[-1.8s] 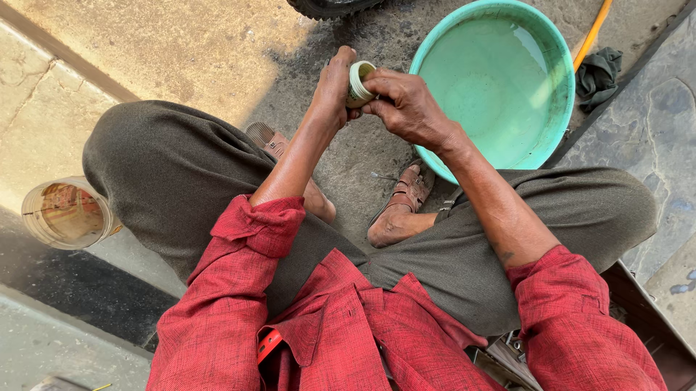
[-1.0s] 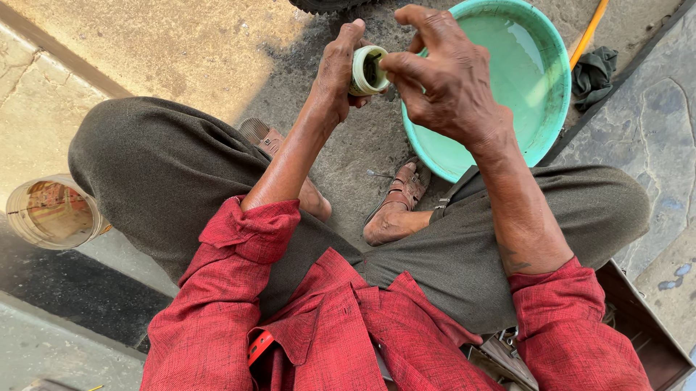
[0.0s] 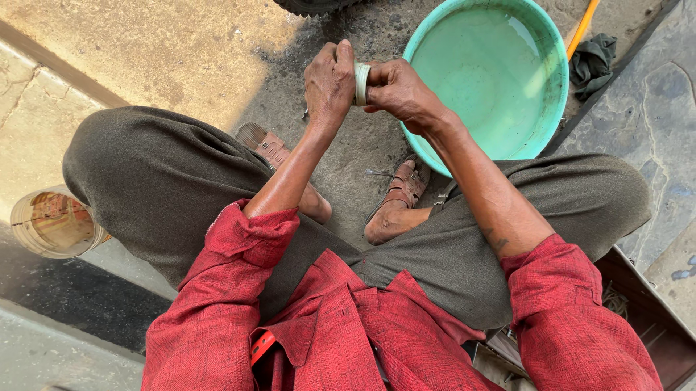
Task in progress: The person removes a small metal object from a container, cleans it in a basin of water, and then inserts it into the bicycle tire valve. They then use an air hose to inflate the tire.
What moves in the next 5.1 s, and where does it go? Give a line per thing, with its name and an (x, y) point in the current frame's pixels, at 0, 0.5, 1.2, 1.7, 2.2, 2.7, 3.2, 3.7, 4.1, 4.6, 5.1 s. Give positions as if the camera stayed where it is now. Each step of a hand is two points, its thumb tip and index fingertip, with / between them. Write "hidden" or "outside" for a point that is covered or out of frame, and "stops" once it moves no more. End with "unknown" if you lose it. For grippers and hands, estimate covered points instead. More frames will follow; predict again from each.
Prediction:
small pale plastic jar: (361, 84) (341, 65) (344, 69) (345, 63) (347, 63) (344, 67) (350, 71) (344, 62) (349, 71) (335, 54) (334, 52)
green jar lid: hidden hidden hidden (359, 39) (364, 43) (371, 45) (378, 44) (364, 36) (376, 51) (381, 31) (361, 47)
small metal valve pin: hidden (362, 55) (359, 68) (374, 52) (406, 33) (419, 23) hidden hidden hidden hidden hidden
left hand: (344, 41)/(345, 62) (318, 27)/(348, 44) (327, 28)/(361, 49) (328, 22)/(364, 42) (327, 21)/(365, 41) (319, 7)/(372, 36) (322, 11)/(376, 37) (316, 7)/(365, 30) (337, 16)/(375, 45) (313, 13)/(350, 29) (313, 9)/(341, 44)
right hand: (359, 93)/(353, 96) (373, 63)/(366, 54) (366, 70)/(371, 63) (374, 60)/(384, 7) (417, 27)/(402, 22) (437, 15)/(424, 24) (433, 17)/(425, 31) (401, 41)/(405, 30) (385, 53)/(388, 46) (383, 58)/(393, 48) (359, 81)/(367, 68)

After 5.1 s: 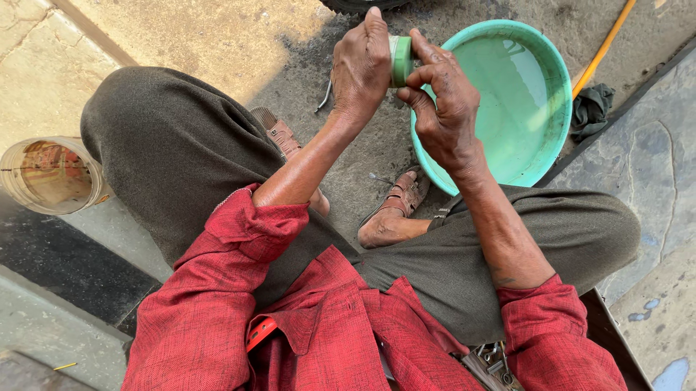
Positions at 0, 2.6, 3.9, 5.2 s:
small pale plastic jar: (390, 61) outside hidden hidden
green jar lid: (402, 61) outside hidden hidden
small metal valve pin: hidden hidden (507, 83) (489, 84)
right hand: (401, 92)/(414, 83) (479, 85)/(478, 76) (518, 90)/(515, 72) (566, 87)/(561, 85)

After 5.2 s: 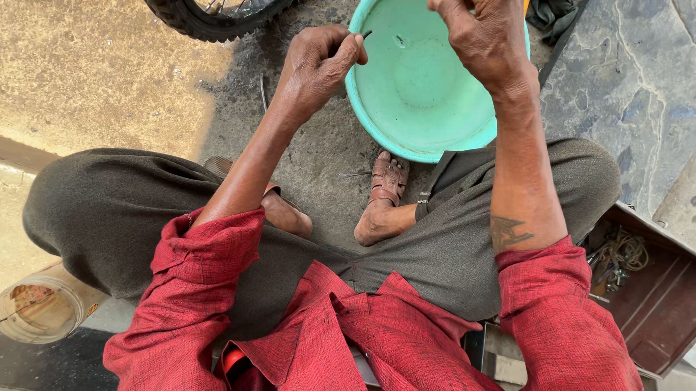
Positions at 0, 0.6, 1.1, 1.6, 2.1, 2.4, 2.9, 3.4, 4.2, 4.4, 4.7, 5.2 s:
small metal valve pin: (364, 36) (356, 33) (355, 34) (359, 9) (382, 8) outside outside outside outside outside outside outside
left hand: (361, 42)/(359, 58) (359, 42)/(346, 40) (355, 46)/(349, 38) (354, 25)/(353, 11) (378, 13)/(372, 9) outside/(387, 0) outside outside outside/(387, 30) outside/(367, 32) outside/(388, 26) (430, 18)/(434, 18)
right hand: (430, 2)/(428, 2) (366, 32)/(350, 23) (363, 29)/(357, 26) (369, 18)/outside (391, 16)/(386, 0) outside outside outside outside outside outside (468, 9)/outside

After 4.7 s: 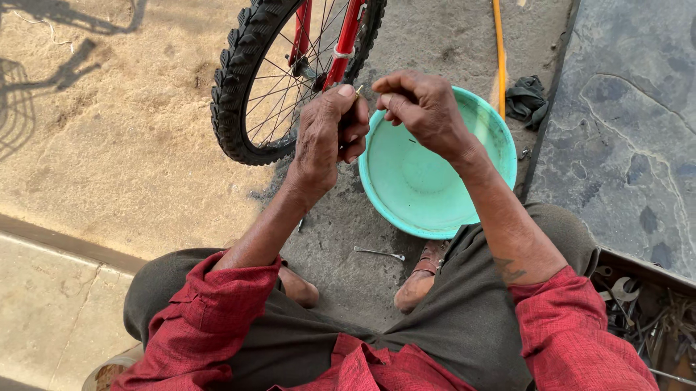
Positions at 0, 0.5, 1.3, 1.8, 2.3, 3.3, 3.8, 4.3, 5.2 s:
small metal valve pin: (358, 91) (387, 100) (388, 112) (387, 112) (386, 151) (385, 182) hidden hidden (375, 113)
left hand: (342, 87)/(356, 123) (380, 113)/(388, 113) (392, 127)/(386, 118) (389, 119)/(380, 113) (366, 131)/(370, 127) (386, 174)/(387, 175) (385, 136)/(388, 133) (340, 100)/(351, 95) (370, 116)/(371, 107)
right hand: (386, 98)/(379, 93) (405, 104)/(395, 93) (402, 108)/(393, 105) (397, 106)/(387, 100) (422, 193)/(424, 191) (393, 191)/(389, 188) (400, 185)/(399, 183) (402, 194)/(403, 192) (383, 108)/(381, 94)

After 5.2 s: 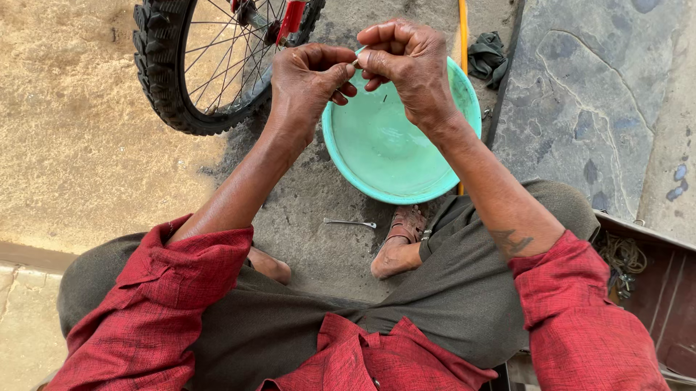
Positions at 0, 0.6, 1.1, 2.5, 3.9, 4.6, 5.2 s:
small metal valve pin: (357, 61) (357, 61) (358, 58) (360, 58) (329, 43) (340, 22) (352, 17)
tiny black rubber sleeve: (385, 99) (385, 99) (385, 99) (385, 99) (385, 99) (385, 69) (385, 18)
left hand: (352, 65)/(351, 54) (351, 65)/(350, 54) (354, 63)/(347, 51) (359, 65)/(352, 54) (325, 50)/(324, 45) (334, 28)/(336, 18) (341, 23)/(344, 9)
right hand: (367, 54)/(363, 38) (372, 56)/(361, 24) (371, 53)/(368, 11) (374, 57)/(381, 5) (395, 89)/(391, 84) (407, 100)/(396, 98) (395, 25)/(393, 10)

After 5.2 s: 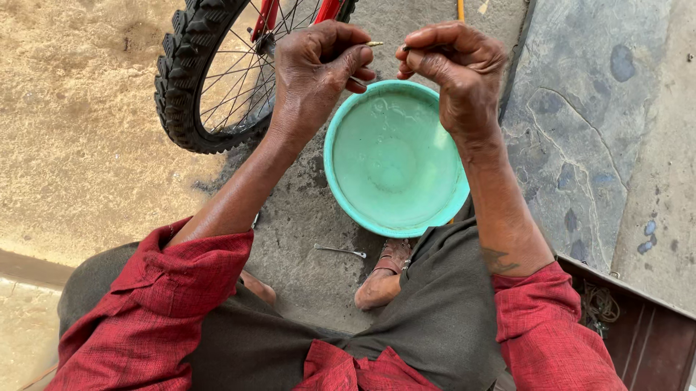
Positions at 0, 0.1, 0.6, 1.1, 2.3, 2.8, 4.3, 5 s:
small metal valve pin: (374, 45) (378, 45) (383, 44) (382, 48) (378, 52) (382, 55) (373, 61) (377, 63)
tiny black rubber sleeve: (406, 48) (409, 39) (395, 42) (391, 46) (387, 50) hidden (380, 60) (385, 61)
left hand: (364, 48)/(367, 37) (368, 50)/(370, 38) (374, 50)/(376, 37) (372, 52)/(374, 43) (374, 56)/(376, 50) (383, 60)/(381, 55) (369, 67)/(372, 56) (371, 72)/(370, 62)
right hand: (412, 55)/(412, 42) (414, 48)/(413, 31) (410, 45)/(403, 39) (401, 49)/(395, 42) (394, 54)/(391, 47) (396, 54)/(392, 52) (389, 60)/(385, 61) (391, 65)/(383, 59)

